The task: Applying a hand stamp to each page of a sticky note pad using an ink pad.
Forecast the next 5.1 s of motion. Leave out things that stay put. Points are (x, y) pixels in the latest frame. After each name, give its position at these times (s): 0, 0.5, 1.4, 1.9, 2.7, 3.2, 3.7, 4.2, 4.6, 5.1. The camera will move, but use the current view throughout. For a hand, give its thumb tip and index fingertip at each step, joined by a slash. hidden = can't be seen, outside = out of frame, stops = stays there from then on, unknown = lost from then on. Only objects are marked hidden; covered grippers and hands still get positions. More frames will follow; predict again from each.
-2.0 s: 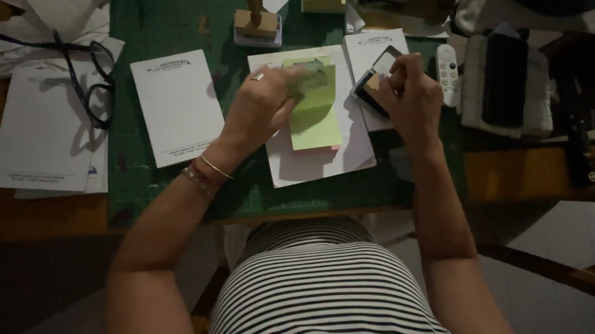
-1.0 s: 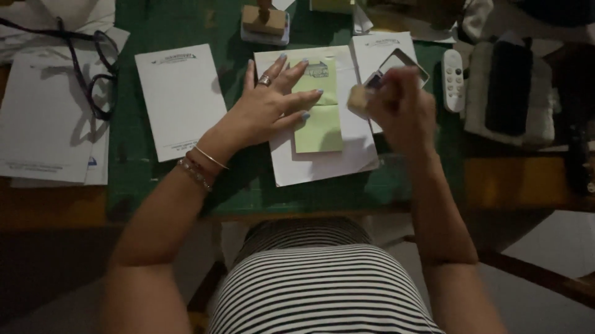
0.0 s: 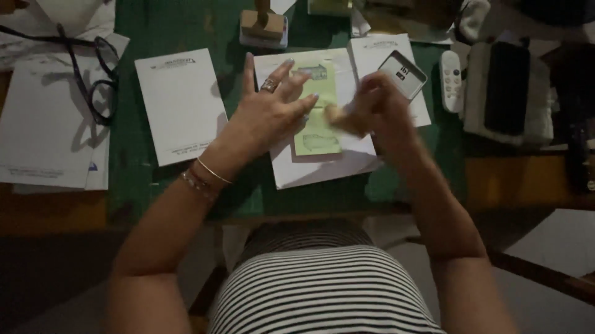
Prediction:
wooden hand stamp: (342, 118) (387, 86) (385, 87) (383, 88) (315, 134) (315, 137) (393, 83) (386, 86) stops
left hand: (300, 121)/(316, 97) (308, 161)/(322, 101) (307, 92)/(301, 50) (307, 116)/(322, 98) (300, 112)/(315, 90) (301, 110)/(317, 90) (310, 122)/(319, 93) (311, 154)/(323, 94) (301, 131)/(316, 111) (302, 97)/(307, 62)
right hand: (348, 108)/(358, 95) (392, 74)/(408, 74) (386, 78)/(401, 74) (388, 76)/(402, 71) (316, 131)/(325, 120) (315, 130)/(325, 127) (399, 69)/(418, 67) (388, 76)/(403, 73) stops

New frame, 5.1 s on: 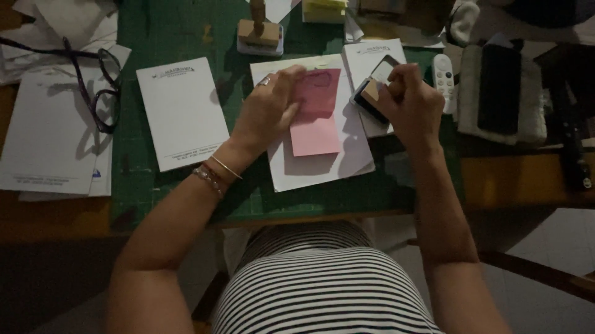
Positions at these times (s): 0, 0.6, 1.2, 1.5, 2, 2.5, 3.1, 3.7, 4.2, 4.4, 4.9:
wooden hand stamp: (380, 91) (381, 94) (379, 95) (379, 94) (326, 132) (313, 142) (322, 133) (379, 93) stops
left hand: (299, 104)/(303, 71) (310, 111)/(316, 98) (301, 115)/(312, 94) (303, 112)/(310, 92) (301, 114)/(309, 91) (301, 115)/(309, 92) (302, 116)/(310, 91) (302, 115)/(311, 94) (309, 163)/(323, 107) (304, 159)/(324, 106) (309, 149)/(322, 116)
right hand: (381, 83)/(396, 76) (386, 87)/(391, 80) (385, 85)/(395, 81) (385, 85)/(394, 81) (330, 129)/(338, 119) (311, 139)/(321, 133) (325, 133)/(328, 114) (380, 81)/(392, 79) stops

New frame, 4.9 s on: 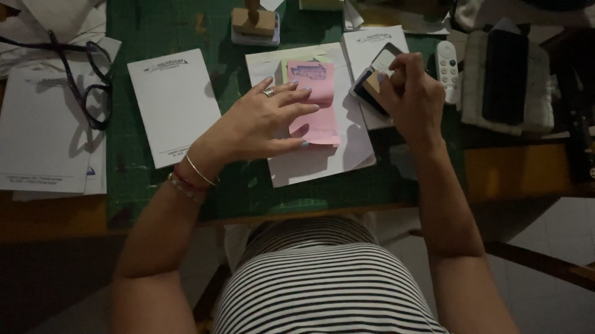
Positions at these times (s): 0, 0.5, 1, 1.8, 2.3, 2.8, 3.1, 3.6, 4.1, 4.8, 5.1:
wooden hand stamp: (381, 83) (381, 83) (382, 83) (382, 82) (381, 83) (379, 85) (380, 83) (378, 83) (317, 134) (309, 132) (345, 106)
left hand: (308, 142)/(321, 107) (303, 147)/(320, 100) (306, 150)/(318, 95) (307, 130)/(311, 126) (305, 98)/(303, 83) (310, 105)/(309, 98) (308, 113)/(311, 91) (300, 114)/(313, 90) stops
right hand: (383, 74)/(397, 68) (384, 74)/(398, 67) (385, 73)/(398, 65) (384, 73)/(397, 66) (384, 74)/(397, 67) (383, 77)/(395, 69) (386, 75)/(399, 67) (386, 74)/(397, 70) (319, 132)/(326, 121) (313, 131)/(320, 125) (348, 102)/(363, 88)

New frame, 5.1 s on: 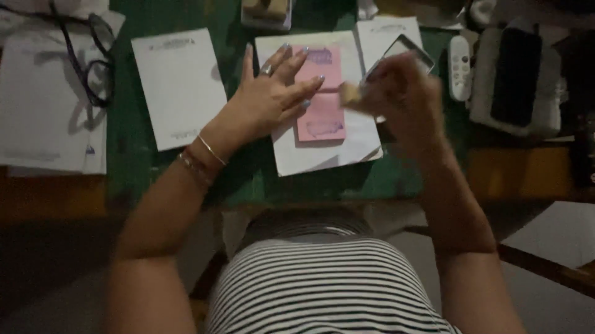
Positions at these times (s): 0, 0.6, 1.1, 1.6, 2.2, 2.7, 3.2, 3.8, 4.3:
wooden hand stamp: (357, 96) (390, 72) (389, 72) (390, 72) (390, 74) (394, 78) (389, 77) (392, 76) (386, 80)
left hand: (306, 105)/(322, 80) (316, 127)/(324, 84) (314, 140)/(328, 84) (316, 136)/(330, 84) (312, 92)/(314, 78) (303, 85)/(314, 38) (320, 96)/(326, 83) (319, 99)/(325, 74) (318, 103)/(326, 76)
right hand: (360, 92)/(377, 77) (397, 61)/(408, 58) (396, 62)/(407, 63) (394, 63)/(407, 61) (395, 63)/(407, 63) (399, 68)/(416, 60) (399, 71)/(406, 63) (401, 69)/(412, 61) (390, 70)/(406, 64)

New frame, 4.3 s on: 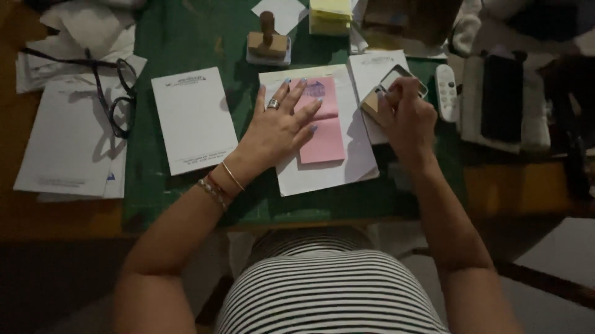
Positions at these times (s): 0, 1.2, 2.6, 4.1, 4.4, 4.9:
wooden hand stamp: (378, 103) (323, 150) (393, 96) (387, 100) stops
left hand: (316, 125)/(323, 101) (310, 124)/(318, 98) (313, 168)/(326, 109) (320, 119)/(318, 107) (314, 125)/(318, 108) (312, 127)/(322, 105)
right hand: (382, 94)/(395, 89) (325, 143)/(333, 137) (397, 84)/(410, 83) (390, 91)/(405, 86) (393, 89)/(399, 87) (387, 93)/(400, 85)

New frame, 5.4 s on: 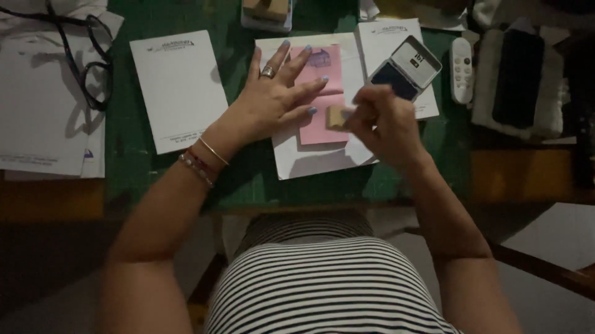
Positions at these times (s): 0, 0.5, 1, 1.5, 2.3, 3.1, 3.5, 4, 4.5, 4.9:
wooden hand stamp: (342, 117) (325, 130) (322, 129) (404, 80) (399, 80) (409, 83) (406, 75) (399, 77) stops
left hand: (313, 108)/(326, 79) (313, 106)/(328, 80) (311, 107)/(325, 80) (313, 106)/(326, 80) (313, 107)/(324, 81) (310, 101)/(314, 59) (313, 104)/(320, 83) (321, 138)/(332, 87) (311, 91)/(313, 36) (319, 93)/(321, 83)
right hand: (349, 113)/(360, 104) (328, 126)/(337, 119) (326, 124)/(333, 121) (412, 66)/(431, 63) (400, 70)/(420, 55) (443, 99)/(475, 36) (415, 68)/(427, 58) (405, 68)/(418, 58) (398, 72)/(412, 61) (406, 69)/(416, 60)

